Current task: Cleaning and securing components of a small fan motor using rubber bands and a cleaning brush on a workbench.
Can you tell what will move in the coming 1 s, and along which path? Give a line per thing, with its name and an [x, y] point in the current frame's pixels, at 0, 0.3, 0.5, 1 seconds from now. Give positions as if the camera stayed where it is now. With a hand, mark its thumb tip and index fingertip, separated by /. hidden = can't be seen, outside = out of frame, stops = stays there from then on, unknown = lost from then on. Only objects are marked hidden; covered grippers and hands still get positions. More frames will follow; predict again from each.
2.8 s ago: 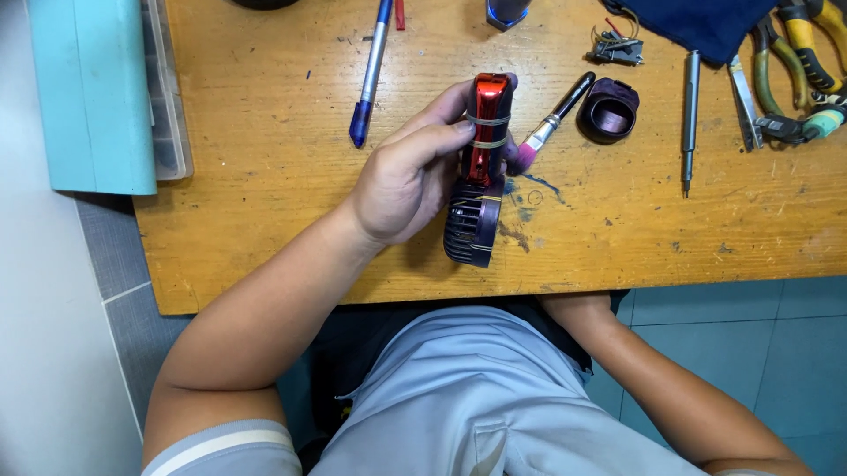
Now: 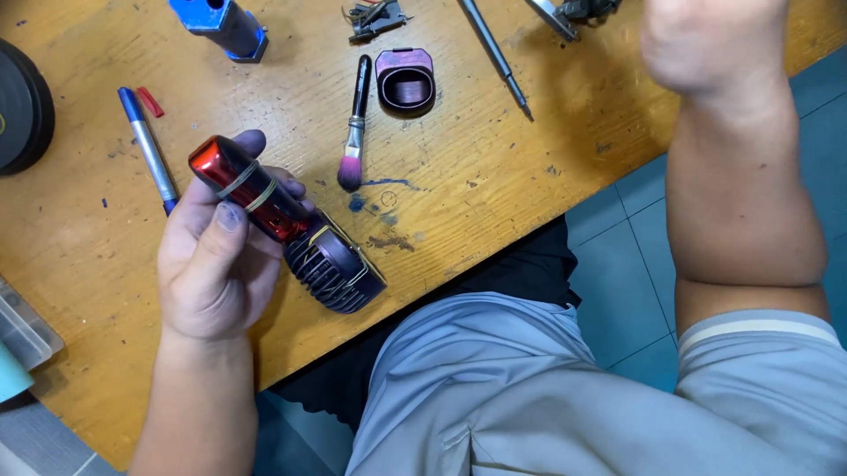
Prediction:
red and dark purple handheld fan: [291, 227] [298, 250] [307, 260] [322, 271]
yellow rubber band: hidden [409, 51] [356, 76] [372, 182]
left hand: [238, 218]/[258, 144] [270, 216]/[309, 159] [271, 227]/[333, 170] [302, 261]/[319, 149]

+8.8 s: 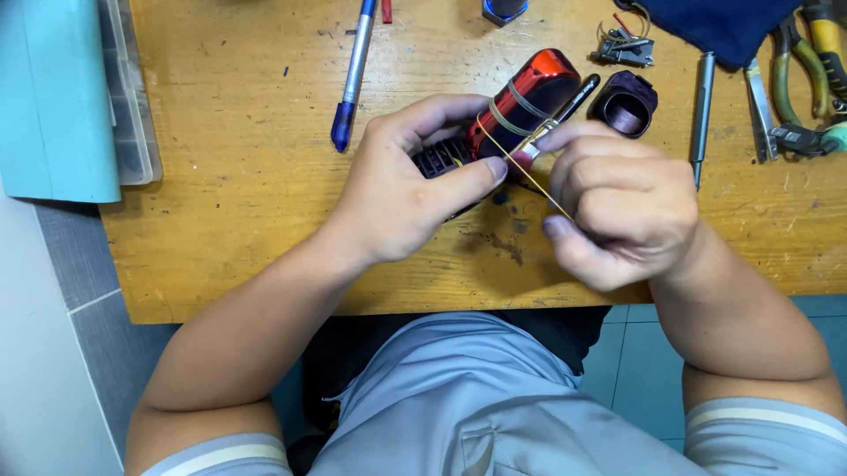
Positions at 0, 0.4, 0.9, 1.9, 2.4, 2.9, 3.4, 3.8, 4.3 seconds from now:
red and dark purple handheld fan: [492, 135] [489, 157] [500, 189] [494, 184] [479, 190] [490, 241] [501, 217] [488, 172] [481, 157]
yellow rubber band: [519, 165] [518, 166] [527, 192] [522, 192] [518, 186] [494, 236] [534, 219] [492, 192] [493, 193]
left hand: [499, 168]/[498, 108] [482, 180]/[506, 130] [475, 219]/[518, 164] [467, 214]/[513, 172] [438, 197]/[502, 183] [476, 263]/[510, 234] [485, 249]/[502, 191] [481, 199]/[489, 138] [480, 188]/[472, 128]
right hand: [540, 216]/[582, 231] [570, 183]/[604, 210] [583, 175]/[599, 199] [585, 149]/[613, 173] [563, 147]/[595, 176] [567, 179]/[515, 204] [627, 337]/[518, 222] [510, 259]/[500, 229] [507, 274]/[525, 253]

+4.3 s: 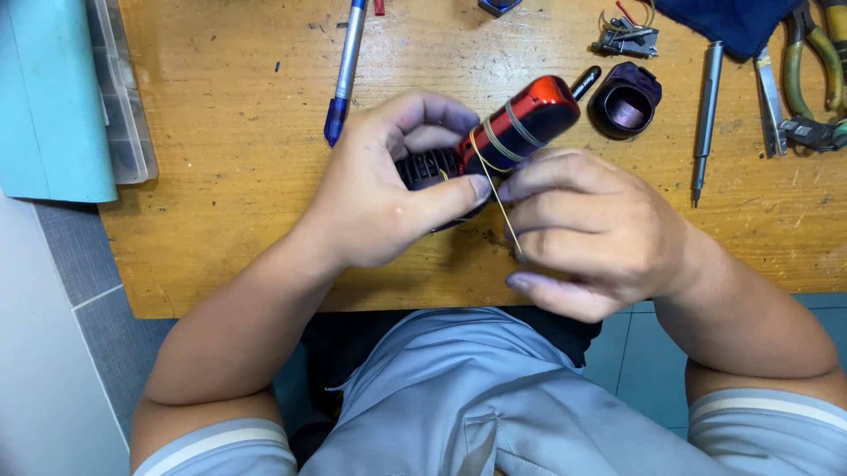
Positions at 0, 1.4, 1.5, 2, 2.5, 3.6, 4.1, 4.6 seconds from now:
red and dark purple handheld fan: [482, 152] [464, 148] [463, 149] [482, 193] [499, 230] [509, 204] [501, 210] [489, 203]
yellow rubber band: [494, 189] [518, 173] [518, 172] [599, 147] [556, 174] [535, 192] [526, 198] [509, 199]
left hand: [480, 184]/[472, 121] [444, 184]/[467, 135] [439, 188]/[467, 130] [478, 240]/[479, 168] [487, 232]/[477, 211] [492, 198]/[505, 191] [487, 212]/[501, 166] [487, 210]/[514, 170]
right hand: [508, 273]/[527, 251] [607, 206]/[648, 226] [618, 197]/[650, 216] outside/[646, 120] [844, 186]/[536, 133] [553, 237]/[532, 170] [543, 233]/[518, 188] [545, 235]/[517, 207]

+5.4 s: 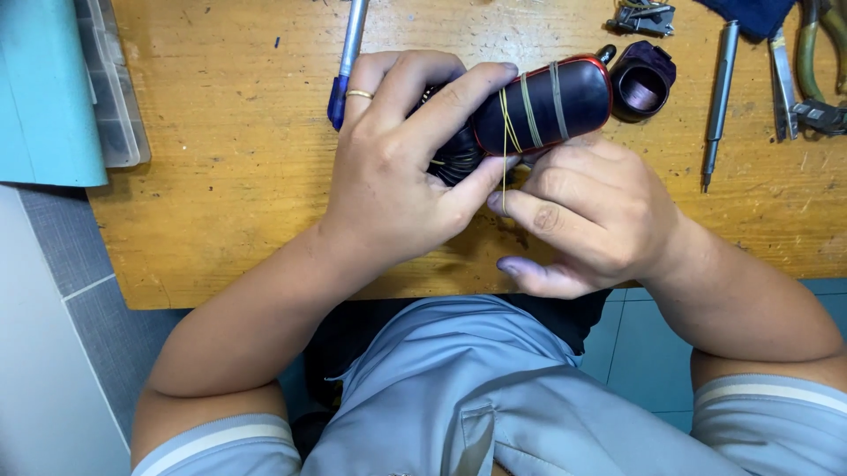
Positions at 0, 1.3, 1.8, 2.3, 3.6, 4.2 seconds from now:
red and dark purple handheld fan: [500, 126] [532, 156] [534, 196] [523, 179] [502, 136] [511, 164]
yellow rubber band: [506, 145] [550, 186] [528, 198] [511, 186] [504, 122] [521, 153]
left hand: [502, 153]/[507, 76] [528, 212]/[549, 114] [527, 196]/[543, 157] [521, 181]/[532, 136] [472, 128]/[528, 128] [490, 138]/[538, 171]
right hand: [504, 254]/[508, 198] [674, 176]/[683, 122] [761, 154]/[637, 33] [794, 172]/[665, 8] [560, 135]/[590, 123] [559, 134]/[565, 136]

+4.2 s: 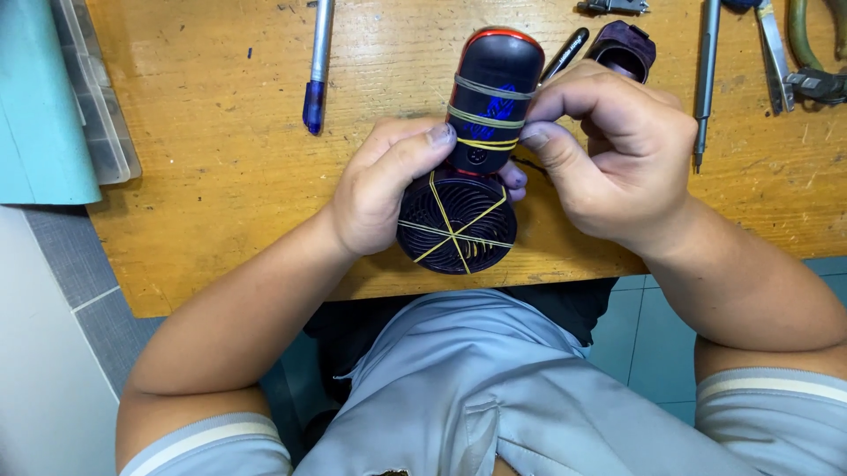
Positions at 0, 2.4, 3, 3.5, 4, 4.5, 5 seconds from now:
red and dark purple handheld fan: [476, 156] [457, 149] [461, 148] [455, 109] [485, 132] [478, 145] [472, 142]
yellow rubber band: [487, 144] [455, 132] [464, 132] [464, 121] hidden hidden hidden
dark blue cloth: [741, 4] outside [781, 52] stops
thick black rubber ring: hidden hidden hidden [568, 26] [550, 136] [509, 155] [494, 157]
left hand: [450, 131]/[508, 161] [479, 147]/[499, 112] [472, 153]/[496, 92] [440, 114]/[467, 43] [482, 184]/[475, 79] [499, 172]/[484, 154] [473, 178]/[461, 165]
right hand: [524, 122]/[533, 123] outside unknown

